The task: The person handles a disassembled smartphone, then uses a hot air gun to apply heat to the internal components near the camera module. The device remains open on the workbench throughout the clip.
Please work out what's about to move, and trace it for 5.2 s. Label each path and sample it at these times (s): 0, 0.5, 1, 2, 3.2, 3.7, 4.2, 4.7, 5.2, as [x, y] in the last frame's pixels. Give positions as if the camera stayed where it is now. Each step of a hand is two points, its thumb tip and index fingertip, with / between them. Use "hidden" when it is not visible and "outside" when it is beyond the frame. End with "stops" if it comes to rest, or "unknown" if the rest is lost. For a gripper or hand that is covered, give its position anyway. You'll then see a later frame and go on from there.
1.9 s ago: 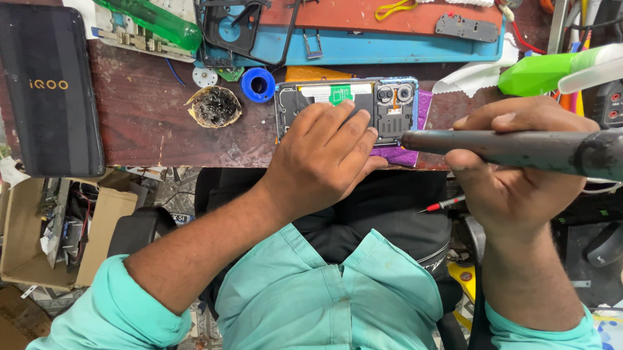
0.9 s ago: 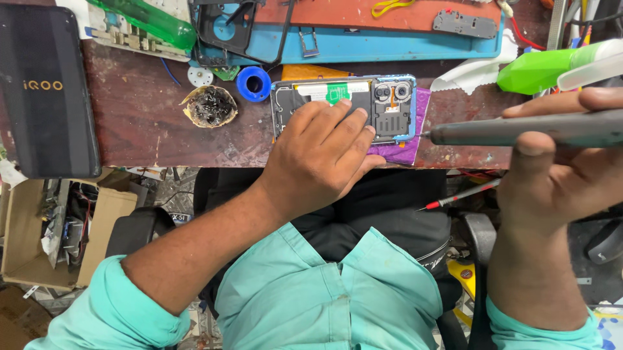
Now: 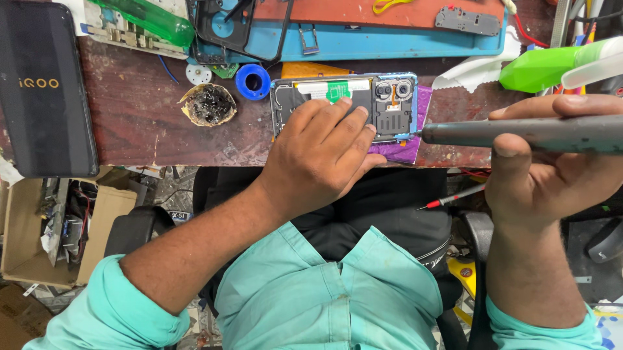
grey electric screwdriver: [528, 134] [524, 142] [527, 134] [525, 117] [541, 107] outside [507, 94] [504, 99] [491, 110]
disassembled blue smartphone: [344, 107] [343, 108] [343, 107] [343, 108] [354, 108] [363, 107] stops
left hand: [378, 161]/[368, 128] [376, 162]/[366, 129] [377, 161]/[367, 128] [377, 161]/[366, 130] [357, 143]/[350, 113] [357, 138]/[351, 118] [354, 126]/[336, 100] [338, 114]/[332, 103] [323, 122]/[329, 115]
right hand: [478, 136]/[545, 120] [464, 138]/[531, 119] [467, 133]/[533, 116] [487, 122]/[546, 101] [531, 106]/[601, 95] outside [536, 100]/[564, 84] [522, 103]/[539, 83] [515, 116]/[521, 89]

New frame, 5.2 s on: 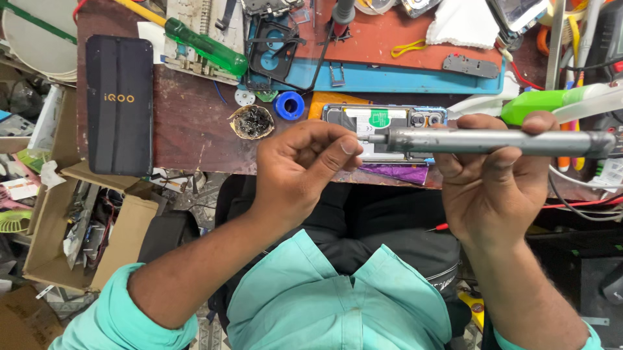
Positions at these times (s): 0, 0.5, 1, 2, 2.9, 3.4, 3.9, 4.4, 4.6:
grey electric screwdriver: [496, 143] [496, 122] [470, 138] [460, 155] [436, 168] [429, 177] [449, 154] [495, 46] [495, 45]
left hand: [347, 144]/[353, 138] [332, 181]/[320, 156] [329, 179]/[340, 154] [340, 170]/[335, 156] [342, 171]/[335, 157] [341, 170]/[334, 156] [341, 166]/[333, 160] [351, 163]/[341, 158] [351, 166]/[340, 158]
right hand: [517, 149]/[523, 127] [526, 135]/[527, 113] [437, 151]/[489, 110] [421, 168]/[472, 126] [387, 178]/[420, 139] [378, 185]/[406, 149] [410, 165]/[450, 132] [482, 49]/[540, 33] [487, 49]/[541, 34]

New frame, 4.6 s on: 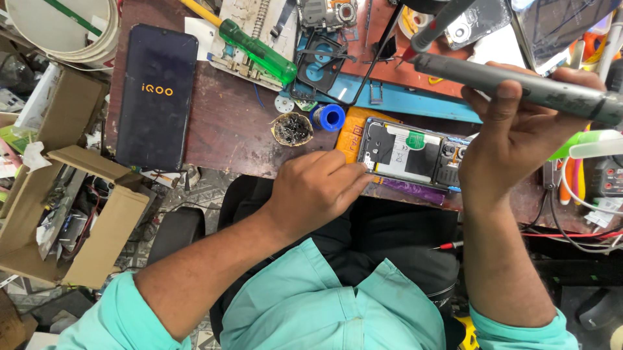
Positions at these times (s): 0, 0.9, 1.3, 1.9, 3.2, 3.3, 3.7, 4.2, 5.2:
grey electric screwdriver: [518, 86] [488, 150] [483, 152] [493, 180] [507, 171] [507, 146] [476, 130] [424, 107] [488, 103]
left hand: [371, 181]/[361, 172] [361, 165]/[358, 151] [360, 169]/[356, 152] [354, 172]/[352, 159] [361, 191]/[366, 178] [362, 184]/[362, 174] [353, 180]/[357, 170] [351, 182]/[357, 169] [364, 170]/[358, 161]
right hand: [512, 88]/[560, 82] [505, 154]/[511, 145] [499, 153]/[505, 142] [493, 188]/[524, 169] [463, 170]/[538, 140] [454, 146]/[536, 116] [431, 135]/[508, 93] [388, 138]/[424, 92] [439, 117]/[485, 83]

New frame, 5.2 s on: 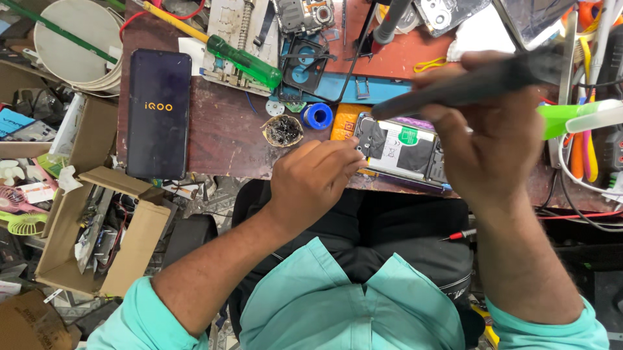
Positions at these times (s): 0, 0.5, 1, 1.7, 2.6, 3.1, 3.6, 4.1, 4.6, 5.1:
grey electric screwdriver: [472, 87] [490, 121] [491, 117] [485, 129] [419, 144] [432, 128] [529, 62] [523, 62] [495, 81] [469, 91]
left hand: [361, 165]/[354, 156] [360, 160]/[350, 154] [356, 157]/[349, 148] [367, 183]/[355, 165] [368, 178]/[355, 166] [379, 171]/[362, 162] [376, 174]/[363, 156] [373, 174]/[362, 160] [362, 165]/[352, 140] [344, 155]/[340, 145]
right hand: [425, 105]/[466, 67] [450, 127]/[512, 99] [457, 126]/[508, 87] [433, 143]/[510, 112] [373, 158]/[404, 125] [386, 146]/[404, 119] [511, 70]/[568, 53] [505, 59]/[556, 52] [498, 73]/[524, 55] [476, 75]/[495, 63]

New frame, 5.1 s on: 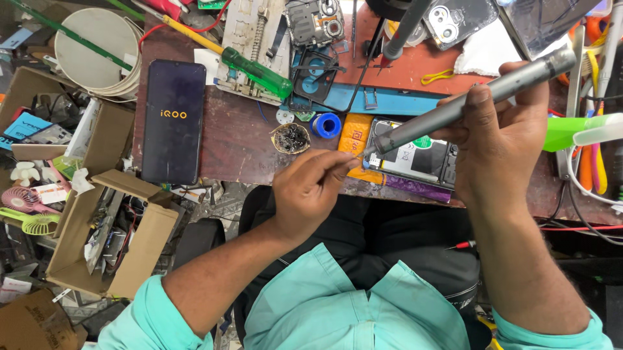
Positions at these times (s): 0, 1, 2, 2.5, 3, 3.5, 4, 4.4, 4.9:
grey electric screwdriver: [475, 102] [531, 92] [506, 108] [481, 90] [461, 93] [464, 90] [522, 63] [512, 62] [485, 86]
left hand: [351, 163]/[347, 154] [381, 199]/[375, 171] [385, 204]/[380, 178] [384, 202]/[380, 178] [384, 204]/[379, 179] [384, 204]/[380, 179] [384, 204]/[381, 178] [386, 206]/[380, 180] [364, 175]/[356, 151]
right hand: [482, 87]/[501, 75] [576, 91]/[607, 49] [458, 121]/[527, 90] [437, 108]/[484, 74] [417, 110]/[455, 78] [423, 108]/[459, 78] [531, 79]/[601, 46] [510, 79]/[565, 50] [502, 81]/[507, 56]

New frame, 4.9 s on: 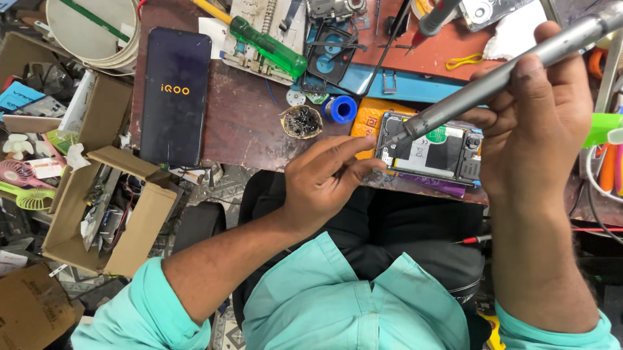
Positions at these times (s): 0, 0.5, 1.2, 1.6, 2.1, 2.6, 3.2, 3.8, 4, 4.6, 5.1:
grey electric screwdriver: [511, 74] [507, 77] [511, 118] [492, 175] [493, 170] [513, 119] [504, 122] [488, 131] [485, 129] [491, 123] [518, 115]
left hand: [375, 164]/[368, 138] [374, 158]/[368, 146] [378, 162]/[372, 151] [376, 160]/[372, 153] [379, 164]/[378, 154] [384, 172]/[383, 167] [384, 174]/[378, 170] [384, 173]/[380, 170] [384, 172]/[379, 169] [385, 169]/[378, 166] [383, 168]/[378, 161]
right hand: [532, 68]/[538, 41] [523, 70]/[535, 43] [514, 122]/[581, 80] [448, 186]/[499, 123] [432, 177]/[502, 132] [486, 129]/[572, 88] [461, 133]/[539, 100] [433, 142]/[494, 104] [427, 140]/[483, 106] [450, 136]/[498, 99] [557, 103]/[536, 113]

